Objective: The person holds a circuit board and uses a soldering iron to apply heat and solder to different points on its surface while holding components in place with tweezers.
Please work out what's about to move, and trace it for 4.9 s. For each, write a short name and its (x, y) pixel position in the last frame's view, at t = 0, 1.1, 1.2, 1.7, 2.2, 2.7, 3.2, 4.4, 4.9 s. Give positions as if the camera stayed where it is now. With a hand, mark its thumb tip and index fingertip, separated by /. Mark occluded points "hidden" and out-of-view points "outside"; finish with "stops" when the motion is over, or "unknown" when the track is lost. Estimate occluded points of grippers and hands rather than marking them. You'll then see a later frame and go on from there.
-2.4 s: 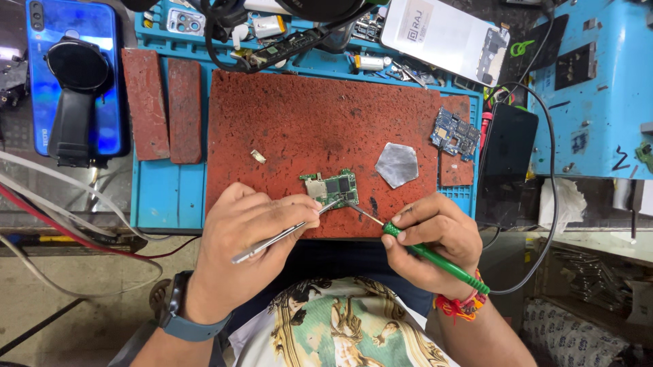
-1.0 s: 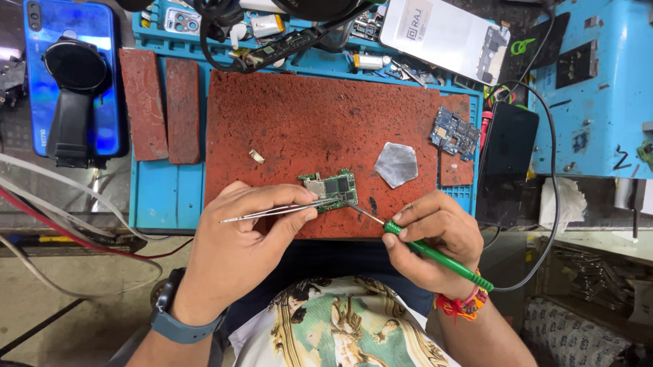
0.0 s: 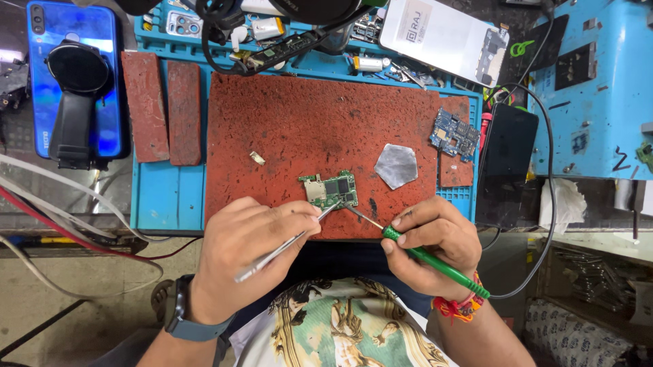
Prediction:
metal tweezers: (290, 242) (281, 225) (281, 225) (282, 226) (281, 222) (282, 225) (286, 234) (288, 228) (290, 236)
left hand: (310, 235)/(311, 223) (310, 225)/(309, 205) (309, 224)/(308, 204) (309, 227)/(310, 209) (309, 223)/(309, 205) (308, 225)/(306, 207) (310, 231)/(309, 219) (316, 226)/(314, 212) (314, 229)/(315, 216)
right hand: (385, 237)/(407, 240) (384, 238)/(405, 239) (385, 238)/(406, 239) (386, 239)/(407, 240) (387, 239)/(408, 239) (386, 238)/(408, 241) (391, 237)/(411, 240) (398, 233)/(418, 238) (392, 233)/(415, 239)

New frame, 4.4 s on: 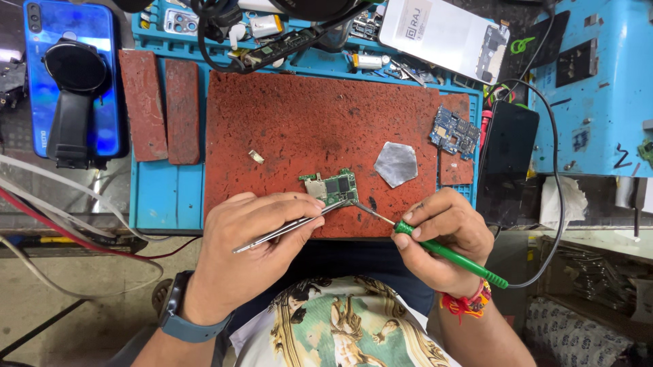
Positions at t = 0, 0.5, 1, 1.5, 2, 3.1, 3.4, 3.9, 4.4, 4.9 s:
metal tweezers: (290, 226) (292, 235) (292, 237) (288, 231) (288, 229) (292, 239) (293, 241) (286, 231) stops

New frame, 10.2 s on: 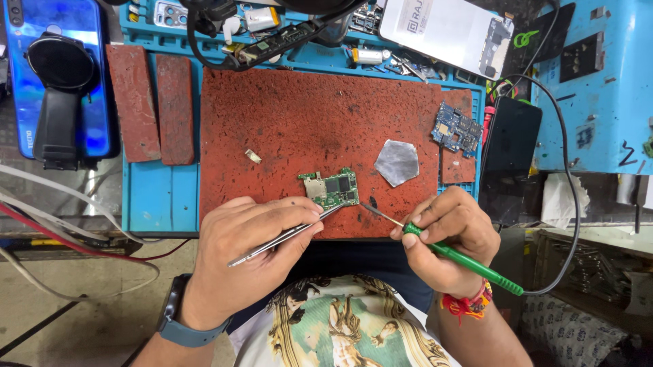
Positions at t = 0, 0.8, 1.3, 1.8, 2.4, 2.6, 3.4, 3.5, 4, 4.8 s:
metal tweezers: (287, 236) (287, 235) (287, 235) (285, 230) (283, 224) (285, 216) (288, 214) (289, 215) (288, 215) (294, 214)
green soldering iron: (441, 248) (440, 238) (442, 239) (441, 236) (439, 234) (441, 237) (433, 234) (435, 235) stops
right hand: (410, 229)/(431, 240) (408, 224)/(427, 230) (409, 224)/(426, 231) (408, 221)/(426, 227) (406, 220)/(426, 224) (407, 221)/(426, 227) (401, 217)/(419, 222) (402, 218)/(421, 223) stops

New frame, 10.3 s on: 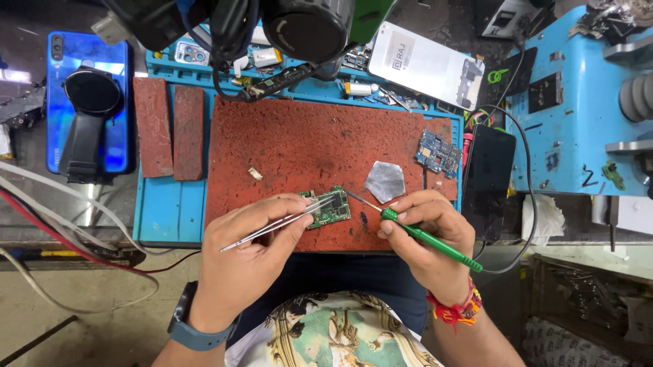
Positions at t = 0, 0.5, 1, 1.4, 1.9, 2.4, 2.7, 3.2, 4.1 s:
metal tweezers: (280, 223) (284, 214) (287, 212) (288, 212) (288, 211) (291, 212) (296, 215) (298, 211) (295, 209)
left hand: (306, 223)/(302, 203) (307, 210)/(303, 194) (310, 207)/(306, 192) (309, 205)/(306, 192) (311, 204)/(307, 189) (313, 206)/(308, 193) (316, 208)/(311, 197) (319, 204)/(314, 190) (319, 202)/(315, 186)

